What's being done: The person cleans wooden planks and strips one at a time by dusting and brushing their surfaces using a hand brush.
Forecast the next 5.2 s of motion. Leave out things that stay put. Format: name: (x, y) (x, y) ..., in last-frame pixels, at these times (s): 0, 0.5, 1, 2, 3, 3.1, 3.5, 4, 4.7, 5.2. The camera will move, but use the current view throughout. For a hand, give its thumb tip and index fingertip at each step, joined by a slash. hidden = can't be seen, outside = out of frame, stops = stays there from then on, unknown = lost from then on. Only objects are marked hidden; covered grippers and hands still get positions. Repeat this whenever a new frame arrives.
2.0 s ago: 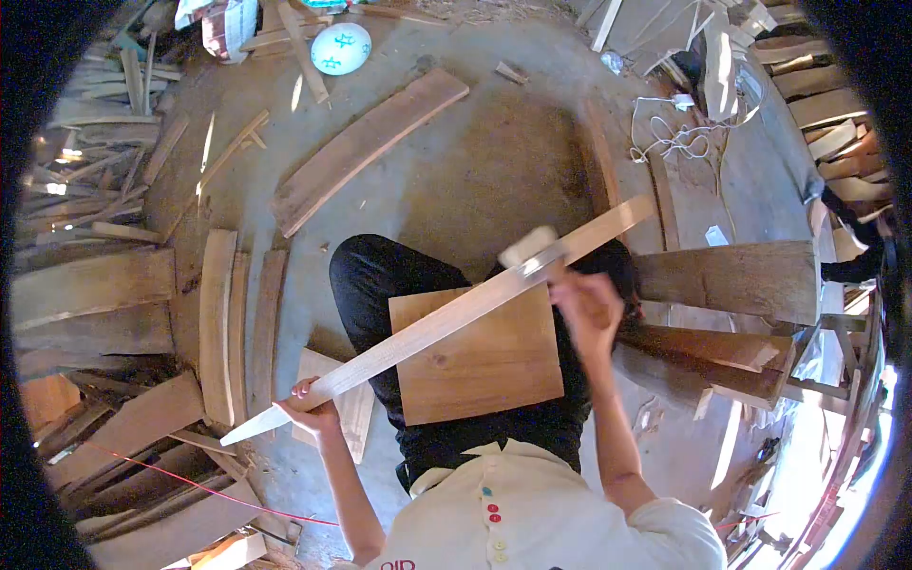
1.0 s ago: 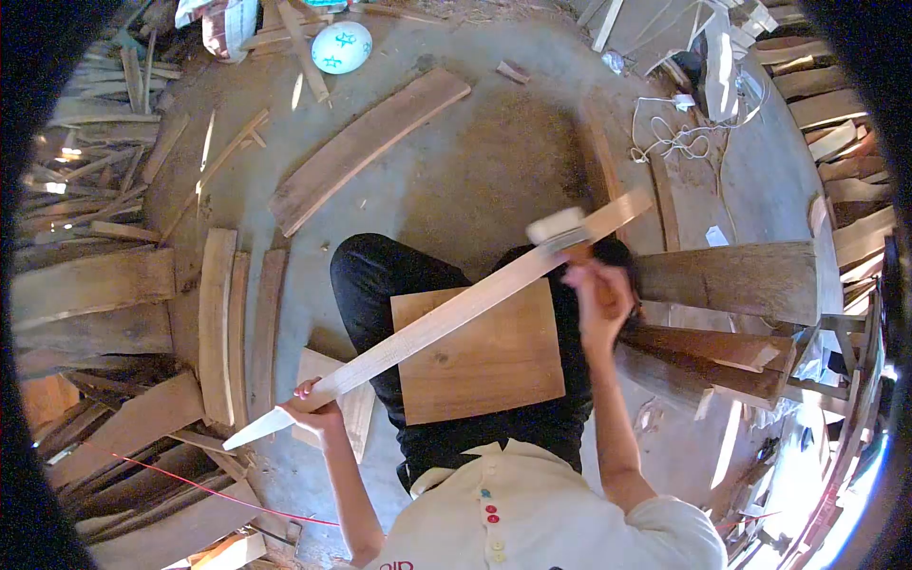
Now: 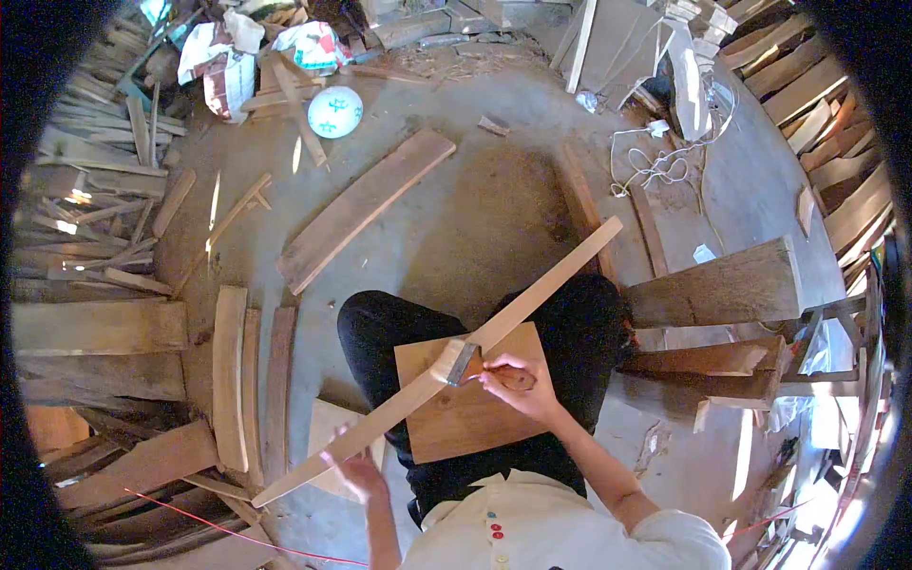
wooden-handled paint brush: (482, 369) (358, 457) (560, 340) (564, 316) (446, 381) (494, 347) (380, 416) (369, 415) (526, 339) (480, 353)
left hand: (324, 455)/(334, 429) (269, 475)/(283, 452) (269, 467)/(290, 449) (268, 465)/(291, 446) (266, 483)/(281, 445) (267, 481)/(284, 442) (268, 478)/(285, 445) (262, 477)/(273, 450) (241, 488)/(253, 470) (250, 488)/(268, 474)
right hand: (485, 381)/(488, 372) (368, 472)/(357, 458) (565, 348)/(567, 341) (567, 320)/(569, 318) (460, 394)/(453, 380) (509, 358)/(510, 346) (394, 436)/(385, 420) (382, 428)/(375, 415) (540, 348)/(541, 342) (492, 364)/(493, 355)

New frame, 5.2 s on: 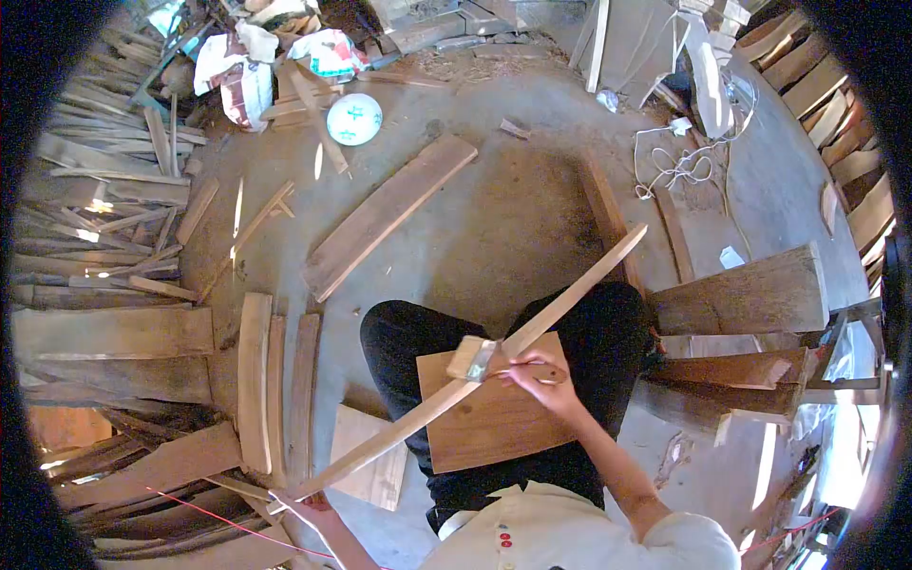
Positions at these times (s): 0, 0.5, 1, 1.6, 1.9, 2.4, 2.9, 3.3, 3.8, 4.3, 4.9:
wooden-handled paint brush: (500, 365) (432, 418) (545, 335) (484, 416) (567, 348) (473, 403) (482, 367) (489, 396) (482, 377) (569, 335) (470, 378)
left hand: (270, 491)/(288, 478) (274, 485)/(290, 480) (273, 475)/(291, 475) stops
right hand: (513, 376)/(513, 367) (442, 432)/(440, 419) (547, 353)/(553, 349) (503, 437)/(499, 419) (575, 356)/(578, 355) (483, 421)/(483, 406) (485, 390)/(490, 377) (506, 415)/(506, 400) (488, 403)/(491, 387) (580, 344)/(582, 342) (469, 388)/(471, 382)

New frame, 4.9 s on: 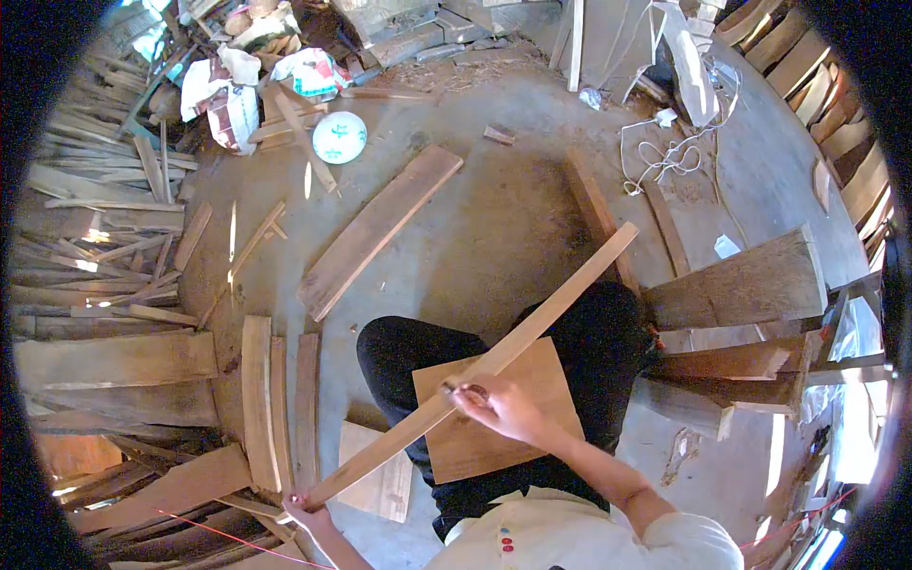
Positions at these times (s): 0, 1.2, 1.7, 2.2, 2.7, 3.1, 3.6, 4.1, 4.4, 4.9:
long narrow wooden strip: (469, 382) (466, 382) (474, 378) (470, 384) (473, 377) (472, 384) (473, 372) (477, 374) (451, 386) (431, 396)
wooden-handled paint brush: (462, 390) (411, 438) (564, 283) (406, 440) (593, 236) (534, 304) (460, 384) (617, 220) (472, 368) (444, 395)
left hand: (286, 489)/(294, 496) (287, 521)/(294, 527) (293, 519)/(301, 523) (285, 518)/(294, 524) (295, 518)/(303, 524) (278, 512)/(291, 522) (293, 517)/(304, 522) (287, 512)/(298, 513) (268, 516)/(275, 510) (432, 430)/(399, 396)
right hand: (460, 400)/(463, 394) (415, 448)/(418, 442) (570, 273)/(574, 287) (401, 455)/(403, 447) (603, 223)/(604, 235) (522, 315)/(524, 314) (461, 380)/(468, 394) (606, 229)/(607, 228) (466, 386)/(472, 381) (441, 415)/(443, 395)

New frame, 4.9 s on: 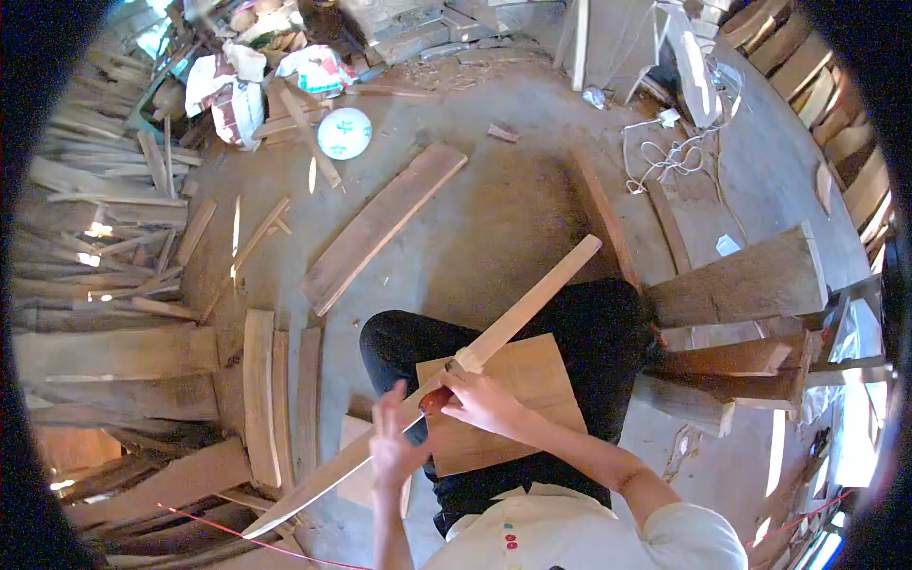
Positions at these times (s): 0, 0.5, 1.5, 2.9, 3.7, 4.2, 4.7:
long narrow wooden strip: (435, 388) (439, 385) (477, 359) (431, 404) (443, 397) (467, 384) (453, 389)
wooden-handled paint brush: (447, 388) (443, 395) (450, 368) (417, 383) (293, 462) (435, 383) (479, 363)
left hand: (435, 422)/(403, 387) (435, 402)/(434, 388) (429, 363)/(447, 361) (410, 380)/(418, 376) (297, 457)/(293, 461) (446, 377)/(437, 384) (482, 354)/(483, 352)
right hand: (444, 407)/(446, 387) (537, 326)/(533, 319) (540, 319)/(545, 322) (560, 321)/(553, 329) (560, 323)/(553, 333) (564, 330)/(557, 343) (526, 376)/(535, 363)

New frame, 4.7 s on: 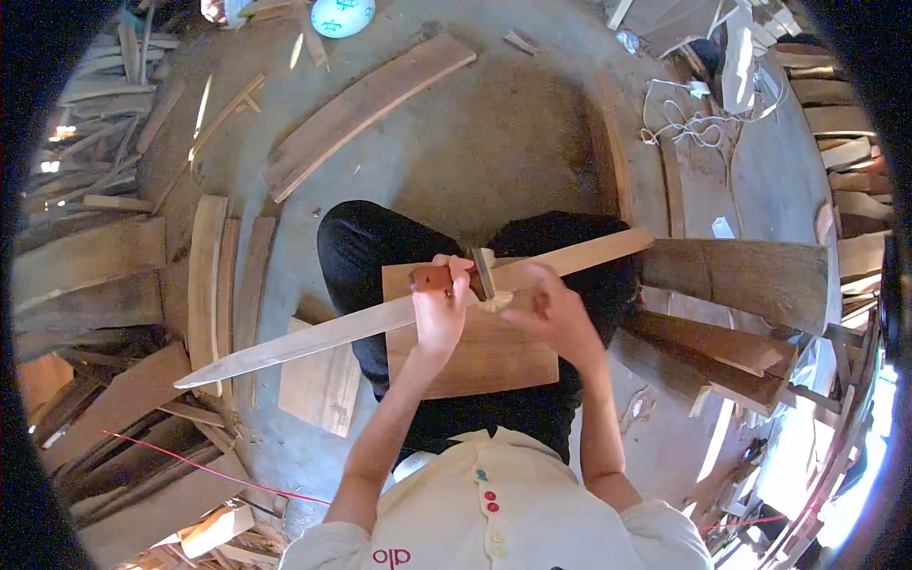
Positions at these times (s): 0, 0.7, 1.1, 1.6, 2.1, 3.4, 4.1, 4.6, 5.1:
long narrow wooden strip: (425, 305) (446, 296) (434, 302) (444, 303) (442, 286) (414, 292) (422, 309) (405, 316) (416, 311)
wooden-handled paint brush: (462, 278) (521, 283) (625, 240) (399, 337) (671, 238) (489, 250) (371, 330) (235, 372) (279, 342)
left hand: (468, 268)/(467, 266) (325, 298)/(311, 286) (323, 295)/(313, 285) (325, 289)/(326, 287) (333, 292)/(327, 292) (336, 283)/(326, 282) (417, 348)/(372, 312) (236, 366)/(241, 362) (287, 334)/(288, 336)
right hand: (513, 304)/(525, 290) (509, 293)/(509, 284) (617, 243)/(623, 244) (402, 349)/(398, 336) (652, 229)/(657, 231) (495, 264)/(500, 242) (384, 348)/(381, 324) (441, 293)/(453, 292) (434, 293)/(447, 288)

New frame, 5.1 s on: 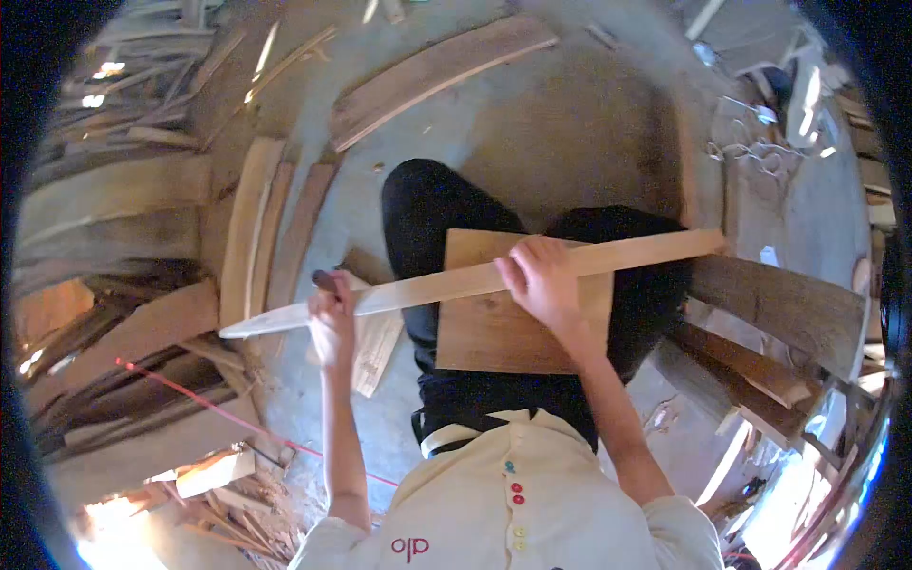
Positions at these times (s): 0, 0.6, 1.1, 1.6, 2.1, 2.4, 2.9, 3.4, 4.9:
long narrow wooden strip: (482, 278) (522, 265) (767, 191) hidden (863, 404) (859, 395) (708, 481) (654, 439) hidden
wooden-handled paint brush: (328, 289) (299, 299) (428, 356) (418, 310) (489, 318) (468, 301) (479, 301) (513, 313) (447, 342)
left hand: (339, 282)/(339, 284) (290, 304)/(283, 287) (396, 360)/(410, 324) (401, 308)/(418, 293) (478, 313)/(486, 295) (453, 293)/(466, 276) (483, 296)/(484, 278) (523, 318)/(525, 306) (482, 164)/(478, 142)
right hand: (503, 263)/(517, 260) (494, 297)/(499, 257) (698, 185)/(725, 154) unknown

